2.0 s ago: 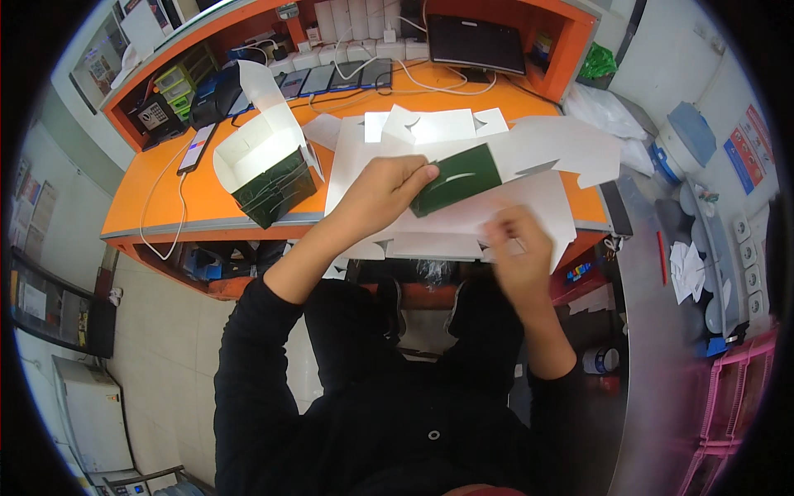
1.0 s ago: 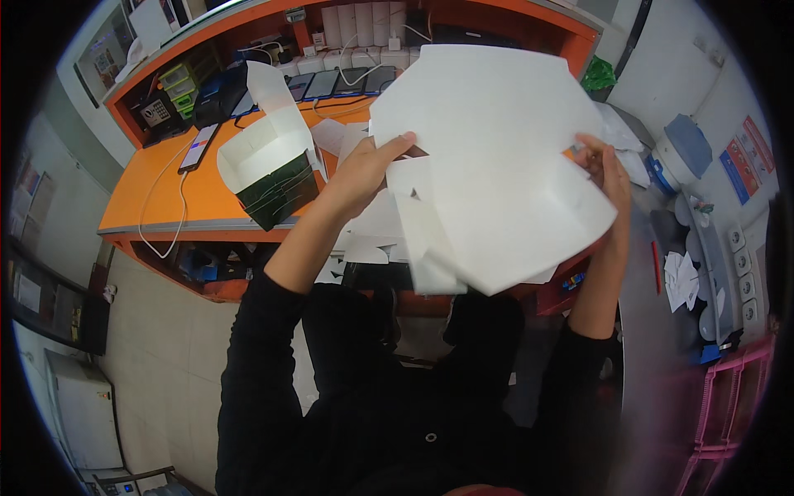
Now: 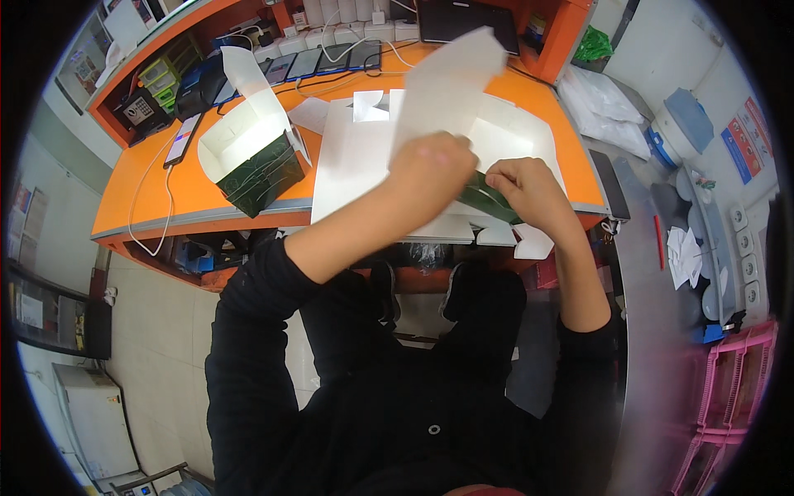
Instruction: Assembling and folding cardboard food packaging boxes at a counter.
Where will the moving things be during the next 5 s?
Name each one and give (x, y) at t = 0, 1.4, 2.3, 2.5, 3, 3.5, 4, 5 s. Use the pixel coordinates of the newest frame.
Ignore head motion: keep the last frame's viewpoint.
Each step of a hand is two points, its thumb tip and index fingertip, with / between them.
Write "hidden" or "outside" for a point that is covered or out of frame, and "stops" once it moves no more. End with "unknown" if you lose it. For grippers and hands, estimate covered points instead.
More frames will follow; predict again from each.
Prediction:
red and green cardboard food box: (484, 143) (487, 152) (256, 41) (208, 124) (239, 103) (230, 115) (236, 116) (267, 115)
stack of nested folded food boxes: (257, 167) (257, 167) (237, 154) (239, 183) (254, 185) (261, 178) (270, 183) (276, 193)
left hand: (457, 174)/(455, 173) (437, 165)/(453, 154) (262, 159)/(253, 140) (284, 162)/(277, 146) (289, 159)/(283, 145) (257, 167)/(226, 155) (249, 190)/(243, 185) (251, 91)/(247, 96)
right hand: (491, 177)/(490, 179) (499, 211)/(498, 200) (401, 39)/outside (249, 121)/(205, 116) (281, 112)/(267, 104) (265, 142)/(258, 127) (247, 160)/(250, 140) (259, 192)/(251, 171)

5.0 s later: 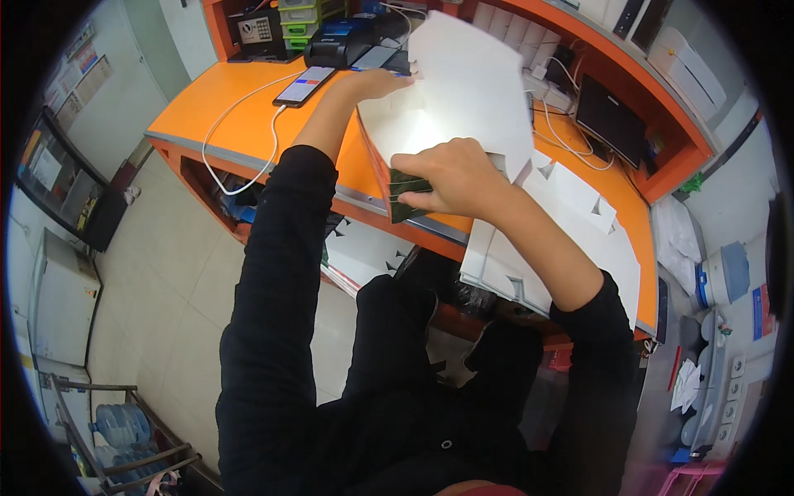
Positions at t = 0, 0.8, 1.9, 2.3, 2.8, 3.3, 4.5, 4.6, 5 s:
red and green cardboard food box: (558, 242) (566, 242) (570, 254) (577, 255) (580, 251) (620, 258) (610, 248) (598, 248) (598, 239)
stack of nested folded food boxes: (403, 198) (421, 182) stops
left hand: (415, 80)/(398, 80) (497, 265)/(500, 257) (549, 297)/(542, 291) (538, 317)/(555, 306) (571, 267)/(570, 256) (592, 249)/(567, 249) (586, 205)/(567, 195) (579, 224)/(565, 205) (540, 261)/(554, 255)
right hand: (406, 196)/(407, 169) (562, 295)/(567, 288) (574, 300)/(566, 294) (592, 294)/(594, 291) (591, 270)/(587, 269) (595, 309)/(606, 298) (673, 268)/(664, 247) (596, 304)/(599, 271) (586, 288)/(583, 287)

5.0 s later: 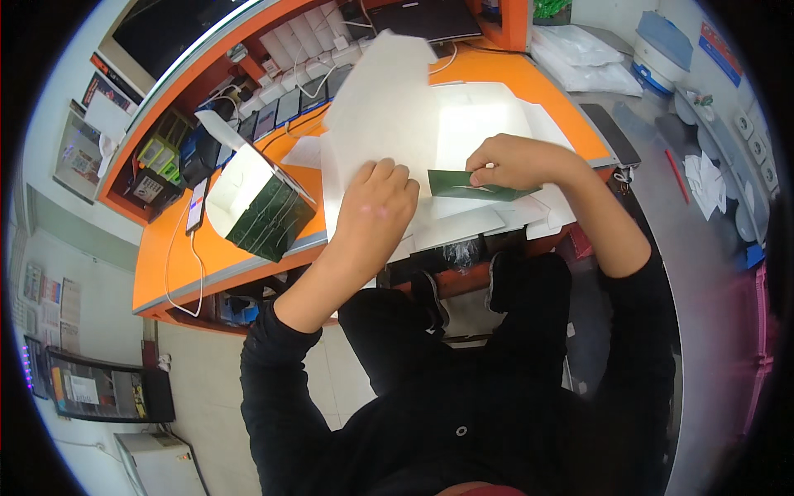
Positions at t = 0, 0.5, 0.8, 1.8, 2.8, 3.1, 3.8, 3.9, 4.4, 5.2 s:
red and green cardboard food box: (241, 186) (241, 186) (241, 186) (241, 186) (257, 229) (254, 228) (268, 214) (270, 212) hidden hidden
red and green cardboard food box: (440, 136) (448, 129) (449, 129) (464, 140) (209, 171) (217, 170) (224, 169) (225, 166) (230, 164) (234, 166)
stack of nested folded food boxes: (269, 222) (269, 222) (269, 222) (269, 222) (268, 240) (268, 240) (284, 224) (286, 223) (282, 221) (289, 219)
left hand: (396, 203)/(404, 188) (444, 186)/(440, 183) (423, 154)/(417, 155) (437, 192)/(433, 189) (289, 202)/(271, 182) (287, 206)/(268, 188) (263, 225)/(232, 220) (263, 231)/(243, 224) (238, 224)/(233, 224) (250, 231)/(246, 226)
right hand: (476, 184)/(480, 184) (466, 180)/(466, 177) (529, 184)/(525, 170) (513, 152)/(487, 148) (237, 188)/(206, 186) (244, 168)/(224, 169) (247, 209)/(242, 188) (244, 209)/(241, 188) (249, 212)/(241, 197) (250, 219)/(246, 200)

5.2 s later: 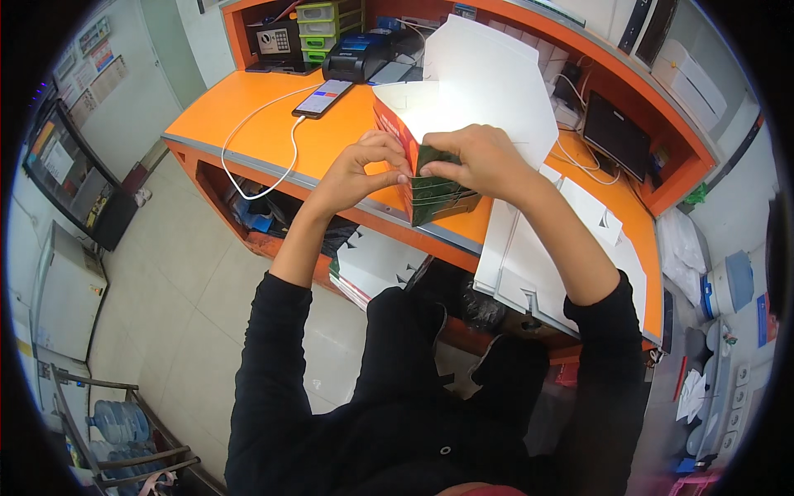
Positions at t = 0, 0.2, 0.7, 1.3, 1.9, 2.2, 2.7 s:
red and green cardboard food box: (453, 114) (446, 115) (438, 121) (453, 131) stops
stack of nested folded food boxes: (439, 200) (432, 200) (409, 206) (430, 183) stops
left hand: (404, 179)/(403, 170) (384, 84)/(384, 84) (439, 84)/(421, 89) (490, 284)/(493, 266) (485, 298)/(499, 265) (580, 310)/(599, 287) (676, 317)/(661, 295)
right hand: (421, 172)/(428, 150) (420, 193)/(423, 160) (423, 196)/(423, 172) (553, 324)/(552, 305) (672, 318)/(673, 314) (663, 323)/(664, 319) (654, 315)/(654, 317)

